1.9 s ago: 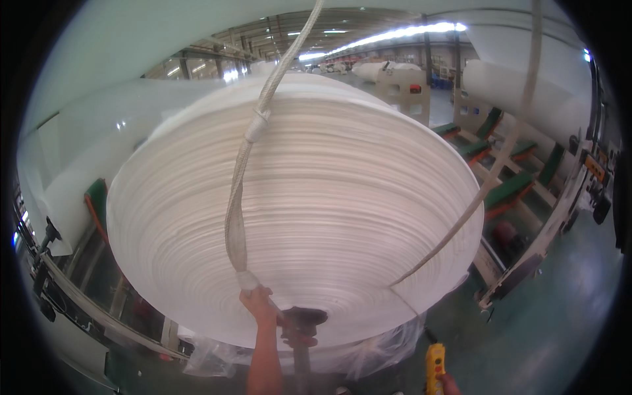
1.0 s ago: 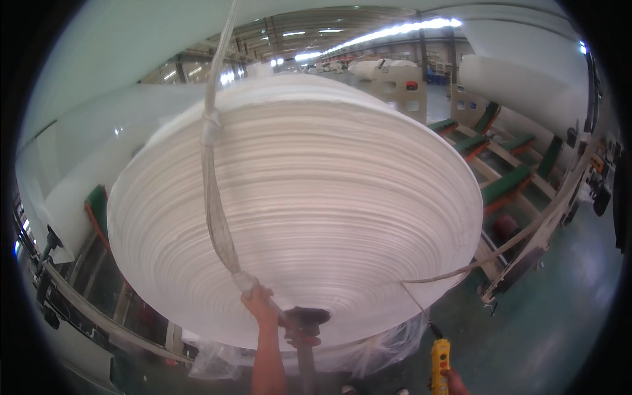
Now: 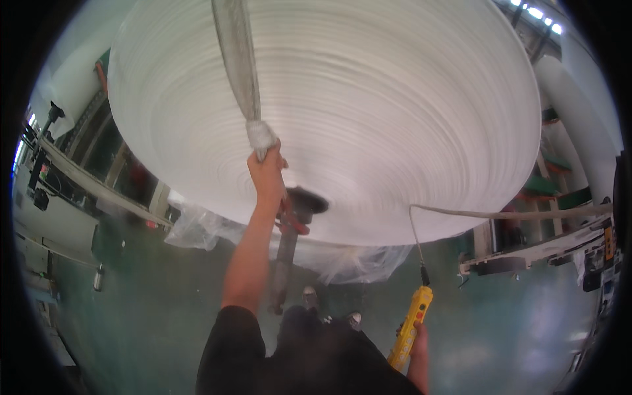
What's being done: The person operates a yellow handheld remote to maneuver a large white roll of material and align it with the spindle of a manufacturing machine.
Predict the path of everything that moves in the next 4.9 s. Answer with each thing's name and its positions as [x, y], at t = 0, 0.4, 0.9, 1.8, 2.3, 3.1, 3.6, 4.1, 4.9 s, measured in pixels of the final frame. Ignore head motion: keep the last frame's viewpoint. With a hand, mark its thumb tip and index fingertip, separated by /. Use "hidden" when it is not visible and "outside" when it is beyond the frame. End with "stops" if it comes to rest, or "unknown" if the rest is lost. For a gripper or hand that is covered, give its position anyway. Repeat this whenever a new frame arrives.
yellow handheld crane remote: [411, 328] [414, 328] [405, 324] [412, 341] [408, 347] [414, 372] [411, 365] [404, 376] [407, 370]
large white roll on metal shaft: [318, 133] [315, 147] [333, 130] [319, 117] [311, 105] [312, 103] [314, 94] [325, 101] [305, 99]
lifting strap with red hook: [249, 99] [259, 120] [250, 102] stops
left hand: [277, 137]/[275, 157] [279, 138]/[281, 153] [259, 247]/[247, 232] [281, 292]/[266, 280] [287, 274]/[278, 268] [282, 235]/[278, 236] [291, 234]/[276, 220] [282, 253]/[277, 235] [250, 260]/[244, 241]
right hand: [417, 323]/[408, 319] [420, 324]/[410, 321] [409, 318]/[401, 317] [415, 344]/[411, 337] [405, 360]/[404, 351] [421, 372]/[418, 362] [418, 365]/[416, 355] [412, 376]/[407, 366] [415, 371]/[412, 359]

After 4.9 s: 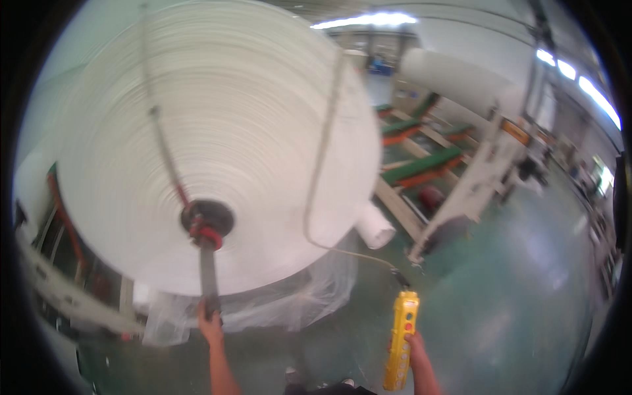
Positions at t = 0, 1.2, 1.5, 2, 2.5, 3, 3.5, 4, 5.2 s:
yellow handheld crane remote: [401, 340] [428, 349] [416, 361] [419, 353] [422, 353] [427, 348] [422, 333] [421, 363] [446, 354]
large white roll on metal shaft: [215, 173] [216, 152] [237, 136] [246, 127] [252, 124] [241, 135] [226, 135] [220, 141] [293, 185]
left hand: [216, 314]/[206, 300] [230, 256]/[220, 244] [213, 249]/[203, 239] [190, 248]/[181, 231] [181, 270]/[169, 250] [182, 279]/[168, 260] [191, 264]/[174, 245] [175, 232]/[166, 219] [433, 377]/[427, 371]
right hand: [407, 335]/[399, 331] [433, 359]/[425, 352] [420, 358]/[418, 349] [421, 350]/[416, 343] [425, 350]/[419, 343] [432, 346]/[423, 341] [424, 345]/[419, 341] [425, 362]/[422, 352] [454, 345]/[446, 339]

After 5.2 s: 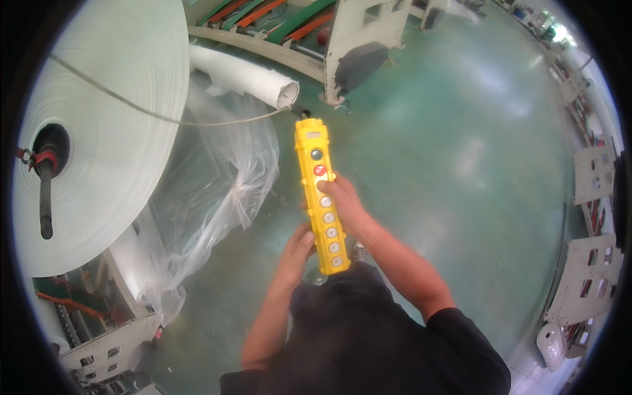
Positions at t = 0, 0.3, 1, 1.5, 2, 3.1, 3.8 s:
yellow handheld crane remote: [321, 196] [331, 187] [348, 141] [365, 128] [368, 135] [374, 125] [378, 121]
large white roll on metal shaft: [89, 138] [89, 138] [57, 94] [66, 52] hidden hidden hidden
left hand: [309, 233]/[317, 223] [333, 209]/[325, 197] [368, 161]/[346, 151] [388, 147]/[366, 146] [392, 150]/[371, 151] [396, 143]/[379, 143] [400, 136]/[379, 134]
right hand: [320, 181]/[313, 176] [330, 174]/[321, 169] [350, 136]/[341, 130] [374, 121]/[360, 118] [376, 131]/[360, 127] [383, 123]/[368, 118] [386, 118]/[369, 118]

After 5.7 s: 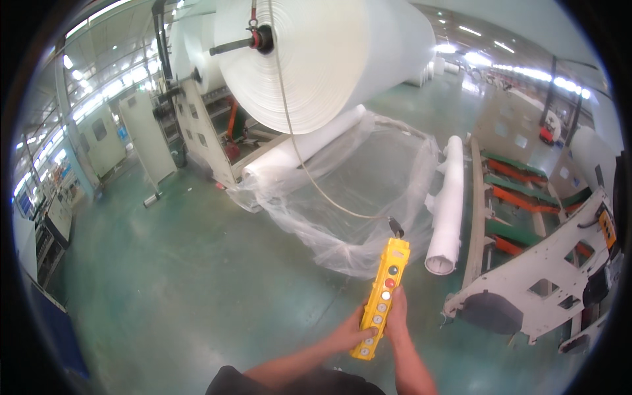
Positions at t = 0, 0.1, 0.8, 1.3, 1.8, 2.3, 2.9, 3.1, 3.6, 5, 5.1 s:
yellow handheld crane remote: [381, 298] [382, 298] [383, 300] [394, 307] [392, 324] [403, 327] [406, 339] [389, 347] [411, 375] [531, 368] [535, 367]
large white roll on metal shaft: [301, 54] [301, 50] [332, 39] [354, 35] [373, 39] [364, 32] [385, 26] [398, 38] [447, 44] [524, 77] [533, 79]
left hand: [377, 329]/[370, 302] [378, 329]/[372, 302] [374, 335]/[372, 301] [373, 342]/[380, 308] [360, 349]/[381, 325] [365, 359]/[386, 335] [370, 372]/[387, 344] [359, 376]/[378, 353] outside/[396, 379] outside/[519, 372] outside/[521, 371]
right hand: [399, 286]/[384, 285] [401, 284]/[384, 283] [394, 295]/[390, 285] [411, 302]/[403, 293] [401, 321]/[409, 314] [405, 330]/[410, 322] [412, 345]/[413, 334] [398, 346]/[404, 337] [418, 378]/[425, 368] [545, 369]/[540, 357] [546, 368]/[541, 357]

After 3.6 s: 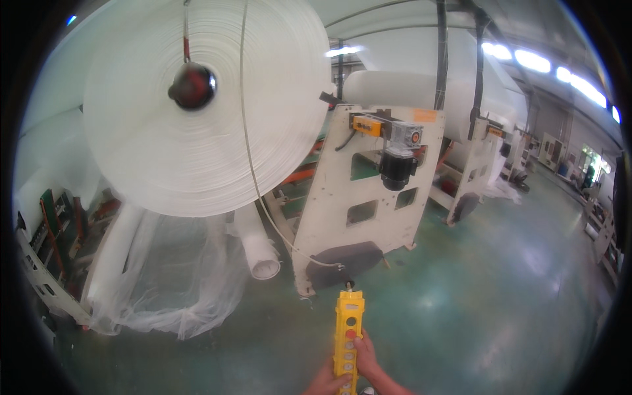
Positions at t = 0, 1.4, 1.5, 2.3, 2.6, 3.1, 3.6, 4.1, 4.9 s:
yellow handheld crane remote: [348, 342] [427, 257] [429, 254] [530, 221] [558, 220] [509, 229] [487, 215] [465, 203] [449, 205]
large white roll on metal shaft: [202, 97] [324, 86] [333, 83] [466, 97] [496, 107] [480, 102] [451, 90] [415, 79] [404, 79]
left hand: [351, 378]/[344, 354] [434, 286]/[422, 268] [435, 284]/[422, 266] [508, 258]/[507, 238] [527, 256]/[524, 241] [508, 249]/[504, 233] [496, 232]/[485, 221] [476, 223]/[464, 210] [461, 225]/[449, 213]
right hand: [353, 338]/[350, 330] [437, 248]/[425, 248] [438, 247]/[426, 247] [535, 228]/[523, 214] [548, 235]/[539, 222] [509, 238]/[505, 234] [489, 222]/[484, 220] [465, 214]/[462, 210] [451, 212]/[446, 206]

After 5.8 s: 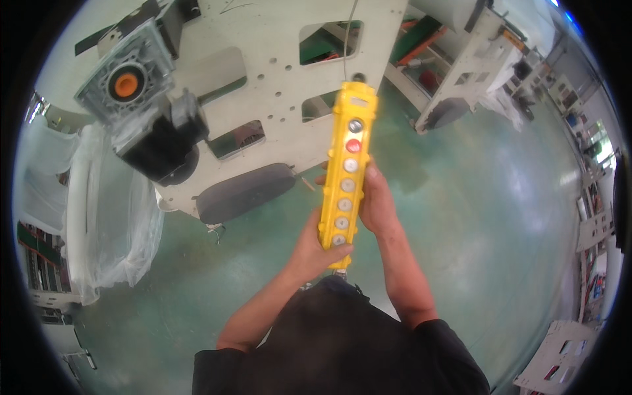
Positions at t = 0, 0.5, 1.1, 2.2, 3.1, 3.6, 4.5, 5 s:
yellow handheld crane remote: [348, 175] [344, 165] [322, 174] [316, 177] [323, 172] [322, 171] [311, 178] [304, 162]
left hand: [352, 247]/[336, 209] [351, 234]/[330, 197] [337, 235]/[315, 206] [333, 235]/[311, 206] [337, 238]/[317, 204] [338, 234]/[314, 202] [238, 238]/[237, 214] outside
right hand: [361, 173]/[345, 152] [344, 184]/[340, 173] [326, 171]/[318, 171] [317, 180]/[310, 172] [322, 184]/[319, 167] [326, 165]/[316, 161] [320, 181]/[311, 165] [311, 172]/[303, 157]

